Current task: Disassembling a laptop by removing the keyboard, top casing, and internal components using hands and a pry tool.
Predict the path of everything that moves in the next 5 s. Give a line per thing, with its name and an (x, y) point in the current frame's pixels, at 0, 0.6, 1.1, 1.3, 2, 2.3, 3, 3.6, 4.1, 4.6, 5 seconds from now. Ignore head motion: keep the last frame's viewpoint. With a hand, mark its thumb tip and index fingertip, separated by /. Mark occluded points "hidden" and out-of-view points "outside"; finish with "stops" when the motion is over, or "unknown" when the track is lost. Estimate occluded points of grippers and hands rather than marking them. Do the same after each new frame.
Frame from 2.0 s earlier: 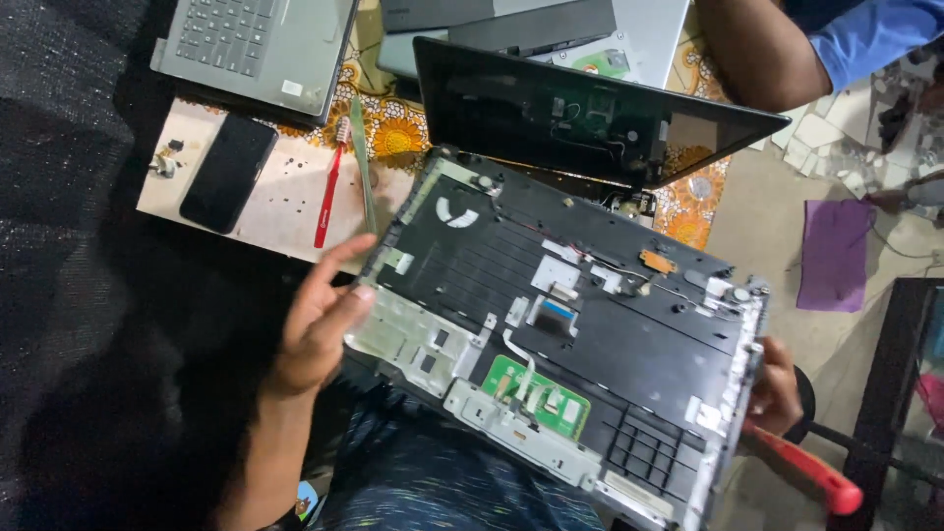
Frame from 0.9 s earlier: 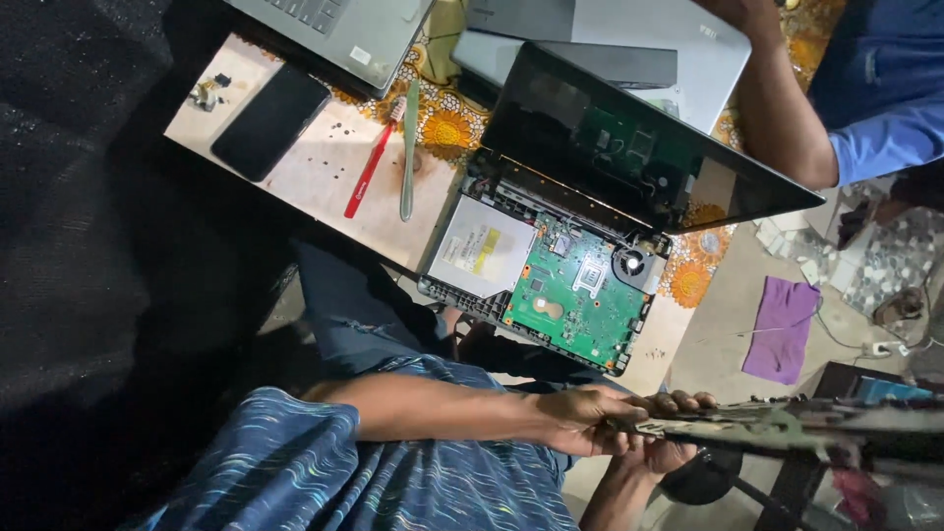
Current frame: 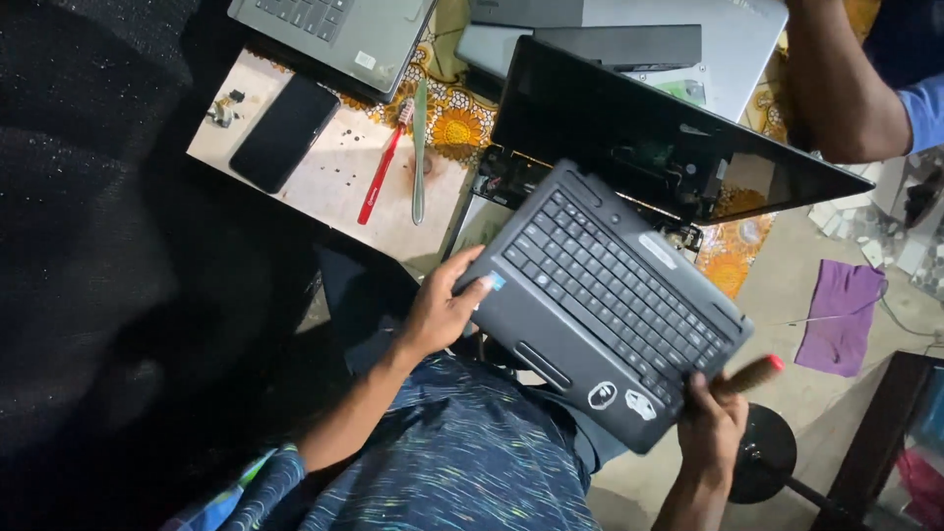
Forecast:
black keyboard top casing with stickers: (605, 305) (572, 280) (569, 267) (566, 263) (568, 264) (570, 263) (573, 262) (576, 264) (577, 262) (576, 262) (564, 257)
black Toshiba laptop: (612, 170) (612, 170) (612, 170) (612, 170) (614, 187) (613, 187) (605, 187) (609, 185) (606, 182) (603, 191) (611, 196)
brush with red and tan handle: (742, 379) (707, 294) (699, 291) (698, 284) (684, 267) (687, 268) (819, 272) (787, 103) (793, 99) (720, 332) (666, 390)
left hand: (487, 281)/(485, 246) (453, 283)/(438, 255) (453, 280)/(440, 248) (454, 278)/(442, 247) (455, 266)/(448, 240) (461, 233)/(457, 211) (469, 201)/(472, 175) (476, 204)/(477, 174) (479, 197)/(482, 165) (521, 177)/(505, 146) (468, 310)/(444, 249)
right hand: (692, 376)/(695, 361) (661, 306)/(685, 300) (659, 297)/(679, 309) (663, 291)/(680, 302) (680, 286)/(688, 275) (675, 283)/(695, 269) (803, 213)/(836, 207) (761, 119)/(792, 113) (767, 97)/(785, 127) (697, 315)/(694, 350) (625, 376)/(660, 367)

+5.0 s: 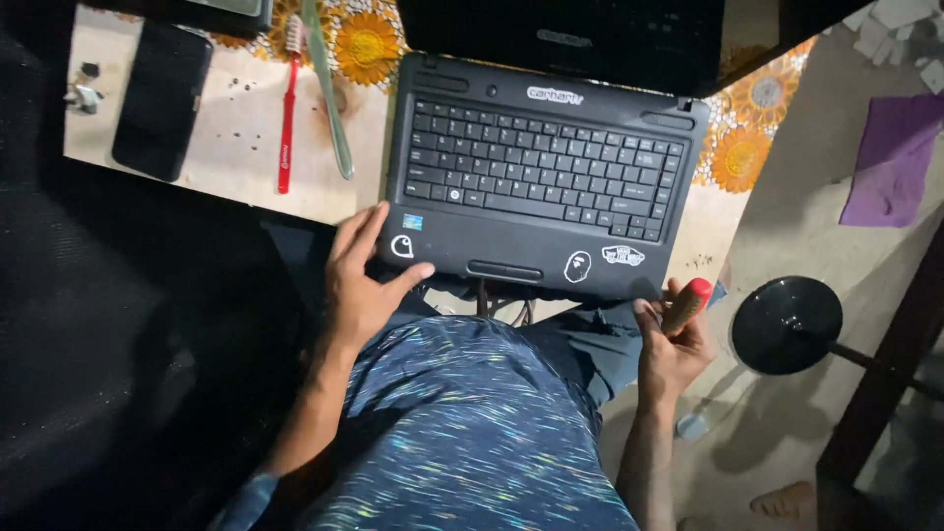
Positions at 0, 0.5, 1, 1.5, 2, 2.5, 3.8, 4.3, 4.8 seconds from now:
black Toshiba laptop: (558, 96) (556, 118) (554, 125) (554, 133) stops
brush with red and tan handle: (683, 310) (686, 311) (691, 293) (698, 309) (698, 309) (700, 311) (686, 302) (706, 311) (711, 306)
left hand: (433, 270)/(387, 206) (424, 269)/(388, 221) (434, 261)/(382, 219) (441, 272)/(377, 217) (431, 268)/(375, 217) (407, 265)/(380, 229) (421, 262)/(383, 223) (417, 268)/(380, 229) (398, 256)/(395, 227)
right hand: (634, 302)/(673, 285) (635, 300)/(672, 286) (648, 286)/(672, 270) (654, 293)/(670, 284) (647, 294)/(668, 289) (646, 296)/(666, 291) (645, 296)/(673, 278) (657, 302)/(683, 289) (679, 300)/(703, 273)

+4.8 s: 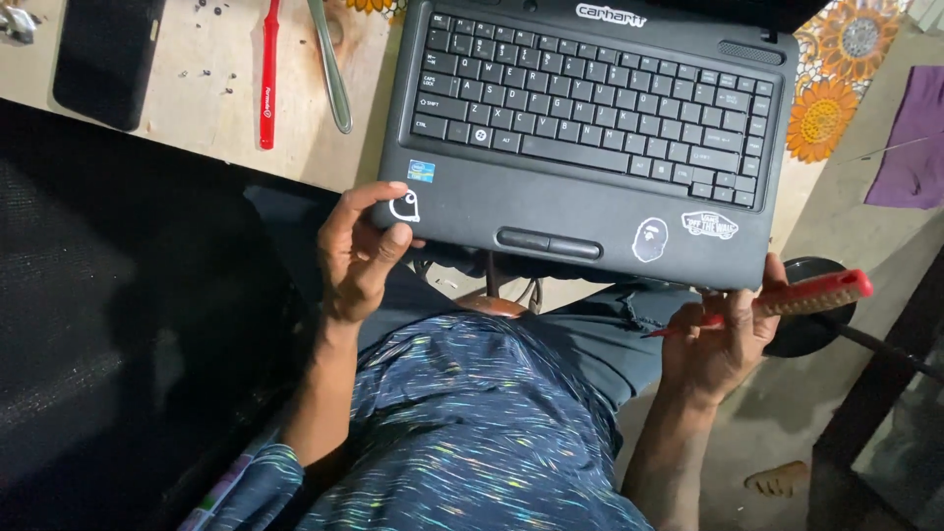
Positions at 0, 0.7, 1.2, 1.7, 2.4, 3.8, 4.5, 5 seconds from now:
brush with red and tan handle: (782, 302) (794, 295) (789, 297) (786, 293) (766, 299) (766, 297) (759, 300) (769, 301)
left hand: (406, 233)/(402, 197) (398, 230)/(377, 154) (401, 219)/(372, 154) (397, 214)/(379, 161) (456, 213)/(390, 161) (406, 191)/(414, 147) (611, 244)/(602, 260) (611, 241)/(604, 258)
right hand: (743, 295)/(771, 261) (767, 284)/(787, 242) (751, 282)/(784, 248) (750, 276)/(779, 248) (726, 267)/(770, 256) (732, 263)/(775, 252) (711, 250)/(729, 274) (706, 236)/(750, 264)

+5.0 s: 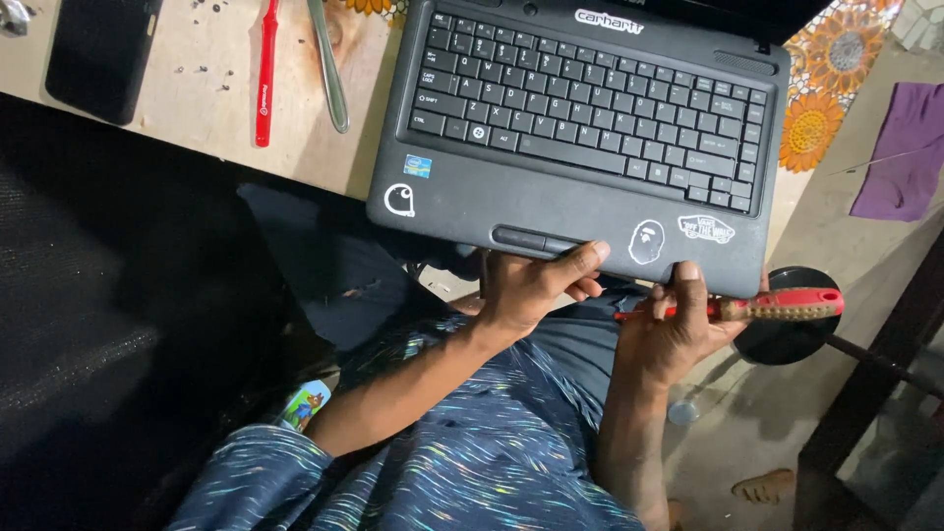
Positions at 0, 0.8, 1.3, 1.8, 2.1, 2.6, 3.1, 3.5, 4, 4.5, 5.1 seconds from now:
black keyboard top casing with stickers: (584, 133) (582, 134) (573, 145) (569, 155) stops
black Toshiba laptop: (596, 86) (597, 86) (604, 47) (602, 35) (607, 28) stops
brush with red and tan handle: (752, 307) (762, 304) (745, 296) (726, 287) (727, 269) (864, 81) (873, 64) (865, 73) outside outside (785, 171)
left hand: (601, 247)/(593, 263) (632, 266)/(623, 280) (601, 258)/(600, 266) (539, 272)/(544, 289) (413, 17)/outside outside outside (585, 93)/(600, 52) (636, 114)/(656, 37) (661, 128)/(683, 48) (701, 153)/(751, 81)
right hand: (693, 243)/(735, 271) (727, 284)/(744, 275) (689, 291)/(710, 273) (678, 291)/(703, 273) (699, 276)/(711, 313) (774, 83)/(789, 78) (769, 78)/(789, 81) (771, 81)/(783, 85) outside (862, 89)/(875, 90) (724, 167)/(744, 160)

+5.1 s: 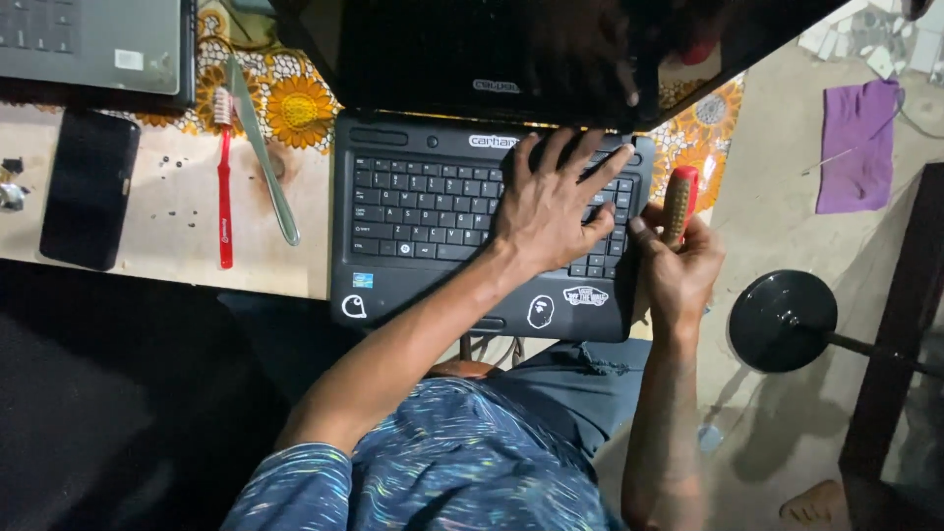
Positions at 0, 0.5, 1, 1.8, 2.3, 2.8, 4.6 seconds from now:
black Toshiba laptop: (496, 133) (496, 133) (511, 164) (495, 226) (501, 225) (505, 227) (449, 139)
brush with red and tan handle: (677, 214) (877, 150) (904, 120) (670, 342) (664, 323) (679, 307) (294, 413)
left hand: (605, 209)/(627, 148) (618, 204)/(628, 145) (514, 325)/(522, 278) (352, 340)/(329, 335) (349, 306)/(337, 285) (342, 309)/(338, 291) (586, 370)/(623, 354)
right hand: (627, 217)/(643, 208) (795, 138)/(851, 101) (819, 86)/(837, 78) (619, 340)/(642, 329) (622, 327)/(639, 312) (630, 321)/(645, 298) (302, 361)/(322, 353)

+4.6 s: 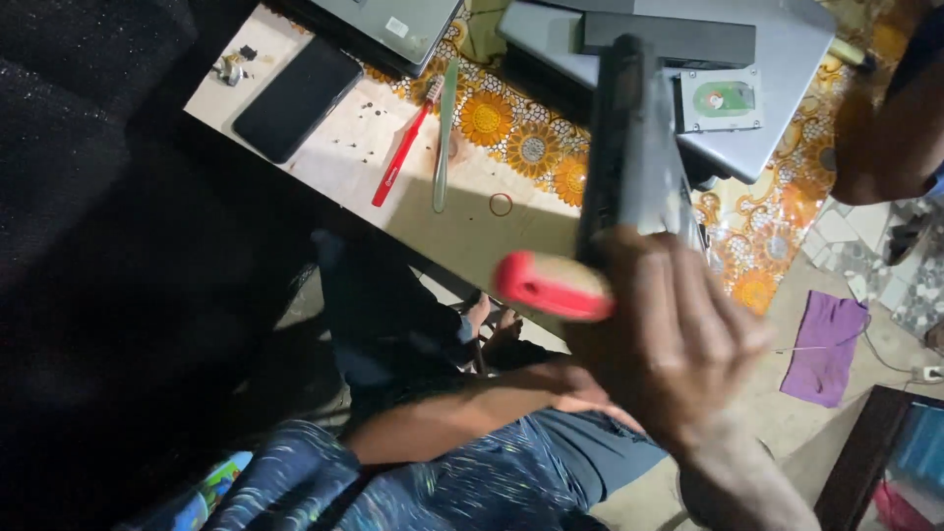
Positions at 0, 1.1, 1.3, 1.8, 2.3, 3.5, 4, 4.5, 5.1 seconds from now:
black Toshiba laptop: (634, 177) (576, 287) (573, 282) (572, 285) (593, 282) stops
brush with red and tan handle: (558, 288) (520, 383) (697, 369) (691, 380) (689, 410) (710, 388) (555, 224) (505, 120) (490, 129)
left hand: (619, 416)/(656, 413) (449, 284)/(451, 239) (451, 279)/(454, 239) (451, 277)/(442, 249) (474, 255)/(465, 229) (488, 262)/(483, 228) unknown
right hand: (602, 248)/(608, 251) (527, 366)/(550, 343) (673, 371)/(689, 373) (667, 375)/(672, 402) (666, 400)/(670, 398) (697, 393)/(695, 401) (564, 257)/(578, 220) (506, 123)/(508, 114) (502, 133)/(491, 127)

